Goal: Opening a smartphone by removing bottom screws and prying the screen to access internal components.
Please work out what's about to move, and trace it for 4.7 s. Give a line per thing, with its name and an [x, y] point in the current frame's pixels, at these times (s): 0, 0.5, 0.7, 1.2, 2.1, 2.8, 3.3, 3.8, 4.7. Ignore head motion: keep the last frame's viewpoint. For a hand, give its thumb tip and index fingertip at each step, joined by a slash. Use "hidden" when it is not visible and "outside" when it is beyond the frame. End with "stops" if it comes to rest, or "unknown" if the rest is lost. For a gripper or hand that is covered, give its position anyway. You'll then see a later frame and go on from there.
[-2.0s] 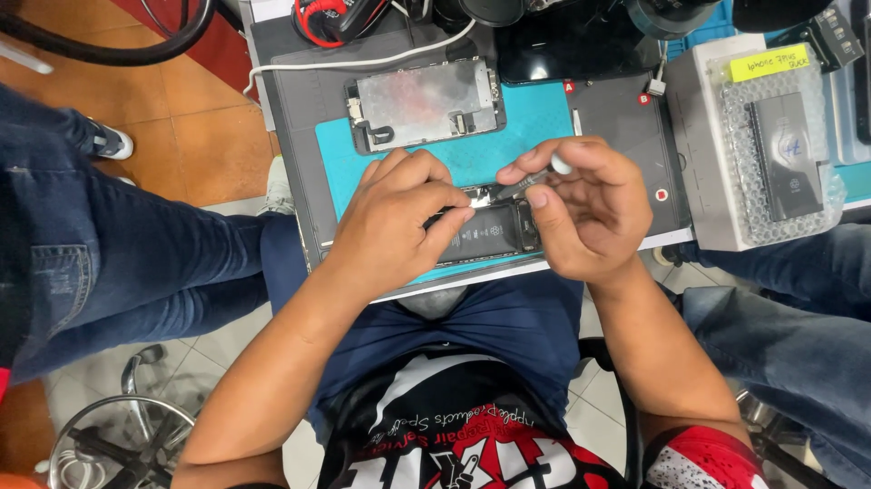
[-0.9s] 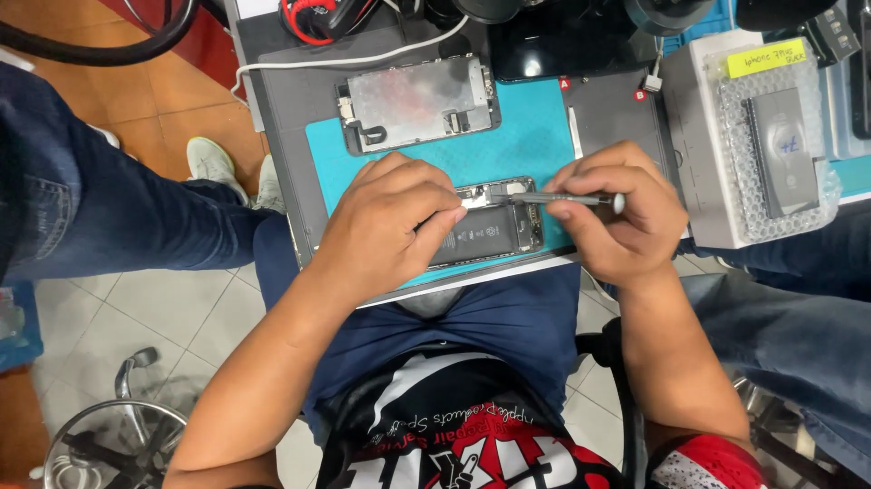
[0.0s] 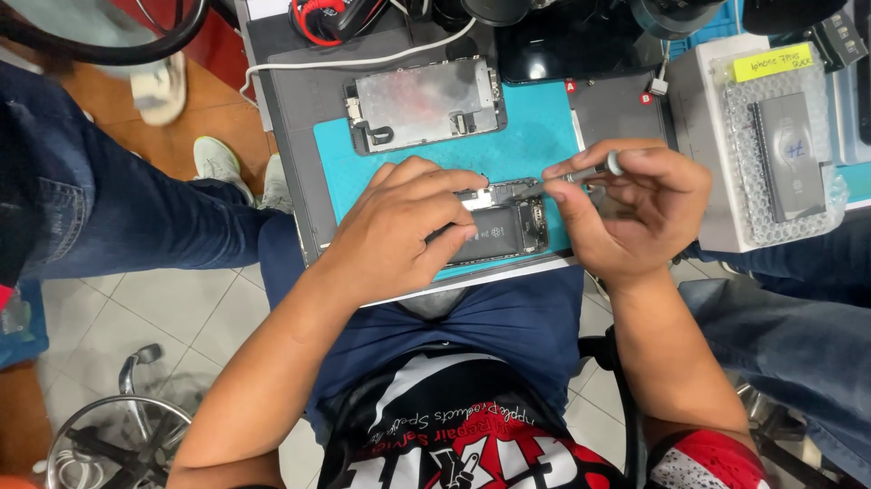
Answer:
precision screwdriver: [569, 179] [593, 189] [575, 195] hidden hidden hidden hidden hidden hidden
left hand: [469, 230]/[463, 234] [456, 209]/[448, 214] [437, 191]/[432, 198] [448, 201]/[440, 209] [449, 202]/[441, 209] [449, 202]/[444, 209] [449, 202]/[443, 209] [450, 203]/[442, 210] [456, 229]/[452, 245]
right hand: [558, 184]/[630, 161] [606, 226]/[634, 219] [588, 212]/[549, 171] [529, 200]/[506, 194] [524, 196]/[506, 196] [524, 198]/[507, 198] [531, 193]/[492, 196] [524, 194]/[492, 194] [527, 206]/[493, 197]

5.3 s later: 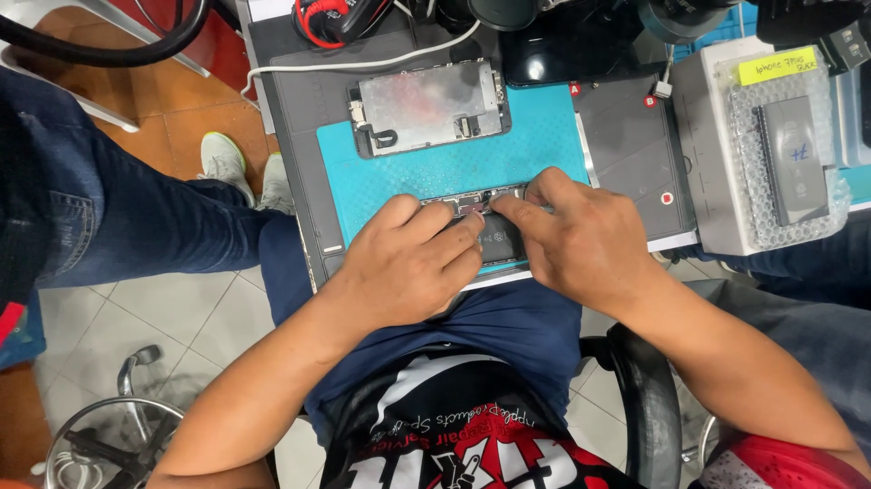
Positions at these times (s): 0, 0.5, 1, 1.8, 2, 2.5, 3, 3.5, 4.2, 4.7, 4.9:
precision screwdriver: hidden hidden hidden [677, 198] [675, 196] [672, 194] [669, 193] [666, 196] [676, 207] [650, 212] [638, 201]
small metal bracket: [474, 208] [501, 202] [612, 124] [618, 127] [620, 127] [624, 129] [625, 129] [621, 128] stops
left hand: [471, 240]/[455, 256] [479, 236]/[456, 252] [486, 201]/[478, 203] [602, 112]/[603, 121] [596, 112]/[597, 123] [580, 110]/[590, 117] [577, 114]/[590, 121] [625, 106]/[612, 114] [457, 146]/[468, 142] [411, 260]/[399, 196] [445, 281]/[415, 200]
right hand: [535, 209]/[496, 200] [560, 206]/[521, 198] [667, 164]/[630, 127] [689, 202]/[683, 176] [687, 201]/[681, 177] [683, 201]/[679, 177] [679, 198]/[676, 184] [680, 201]/[671, 185] [676, 213]/[680, 195] [643, 222]/[651, 198] [637, 212]/[650, 178]

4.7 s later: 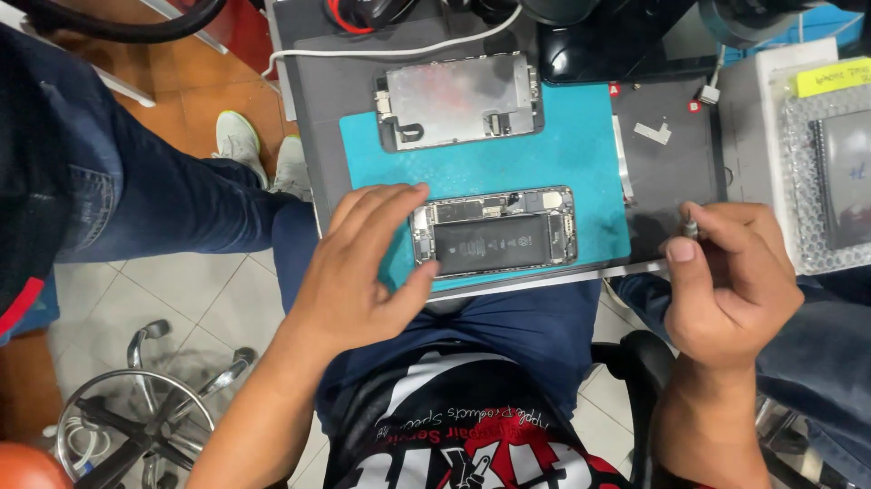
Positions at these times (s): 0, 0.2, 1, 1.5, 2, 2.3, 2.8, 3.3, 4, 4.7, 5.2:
precision screwdriver: [690, 228] [677, 214] [697, 168] [689, 186] stops
left hand: [432, 262]/[424, 195] [465, 285]/[440, 200] stops
right hand: [681, 237]/[691, 212] [672, 225]/[691, 191] [694, 184]/[701, 181] [531, 228]/[519, 204] [512, 250]/[522, 225] [512, 242]/[535, 201] [545, 244]/[531, 215] [544, 230]/[518, 184] [548, 230]/[525, 201] [548, 230]/[539, 212] [533, 234]/[522, 217]

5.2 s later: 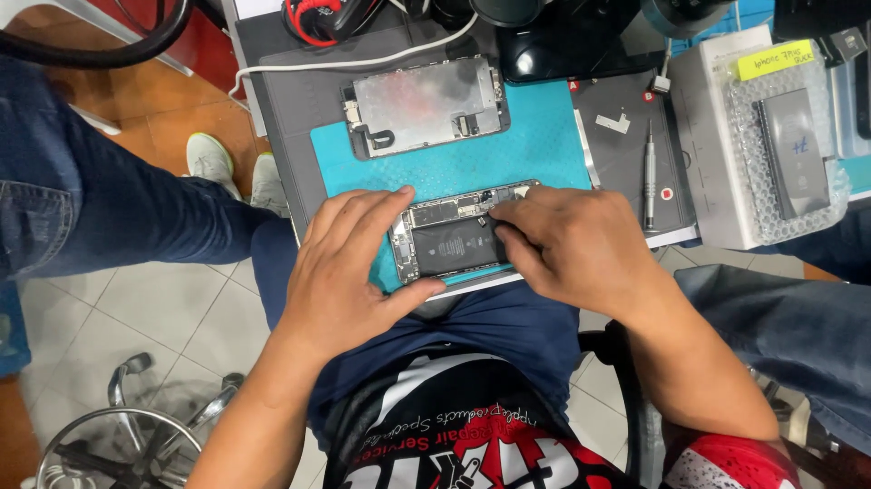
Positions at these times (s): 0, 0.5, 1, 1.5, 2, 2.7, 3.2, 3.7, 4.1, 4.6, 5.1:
white cable with bent end: [350, 65] [350, 65] [350, 65] [350, 65] [350, 65] [354, 64] [354, 66] [358, 73] [357, 82] [364, 79] [364, 79]
left hand: [443, 285]/[409, 194] [442, 285]/[408, 194] [442, 284]/[408, 194] [441, 285]/[412, 194] [397, 263]/[388, 232] [244, 119]/[223, 80] [216, 87]/[234, 72] [231, 136]/[237, 140] [227, 118]/[254, 111] outside outside
right hand: [506, 229]/[494, 213] [474, 233]/[500, 219] [530, 219]/[529, 219] [512, 250]/[523, 222] [558, 244]/[566, 262] [561, 251]/[567, 256] [573, 265]/[572, 260] [670, 235]/[663, 235] [620, 270]/[618, 268] [593, 264]/[588, 258] [591, 261]/[586, 257]

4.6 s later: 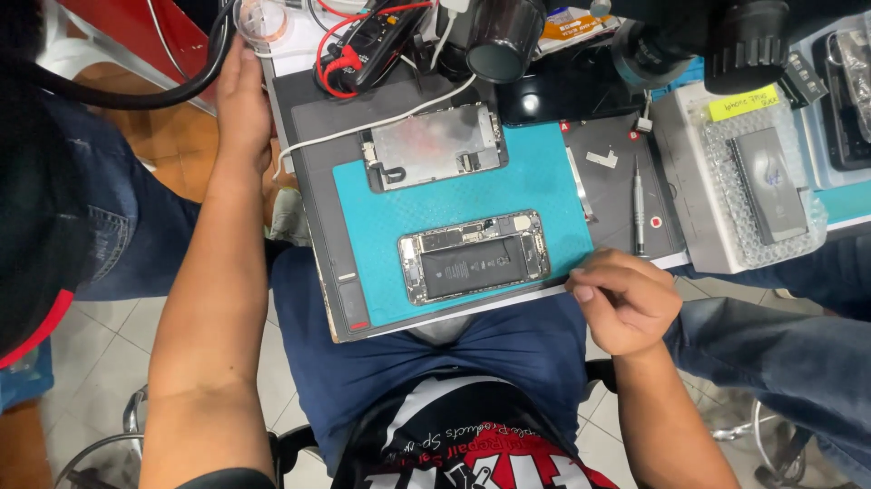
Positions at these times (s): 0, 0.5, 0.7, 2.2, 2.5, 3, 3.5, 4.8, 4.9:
white charging cable: hidden hidden hidden [837, 137] [693, 238] [624, 139] [644, 145] [642, 137] [643, 137]
left hand: [248, 49]/[246, 20] [253, 31]/[250, 13] [250, 42]/[253, 14] [299, 268]/[300, 238] [397, 282]/[382, 244] [435, 304]/[415, 232] [434, 302]/[414, 236] [423, 302]/[403, 230] [424, 302]/[404, 230]
right hand: [580, 282]/[577, 277] [579, 279]/[575, 277] [579, 276]/[574, 276] [867, 49]/[838, 86] [706, 239]/[706, 198] [581, 276]/[576, 251] [566, 247]/[575, 246] [560, 239]/[556, 234] [561, 240]/[557, 233]

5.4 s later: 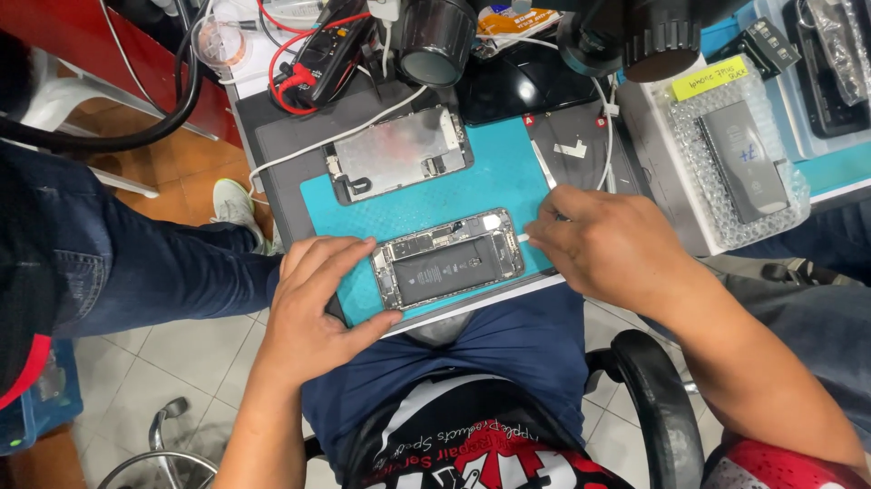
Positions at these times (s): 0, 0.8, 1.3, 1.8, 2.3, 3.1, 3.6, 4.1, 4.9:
left hand: [401, 312]/[374, 245] [401, 312]/[376, 247] [401, 311]/[375, 246] [401, 312]/[375, 245] [401, 312]/[379, 252] [431, 313]/[405, 222] [430, 312]/[400, 228] [430, 312]/[404, 244] [431, 312]/[403, 240]
right hand: [537, 241]/[532, 232] [533, 240]/[534, 232] [568, 234]/[526, 232] [553, 234]/[523, 236] [541, 238]/[536, 239] [528, 249]/[526, 239] stops

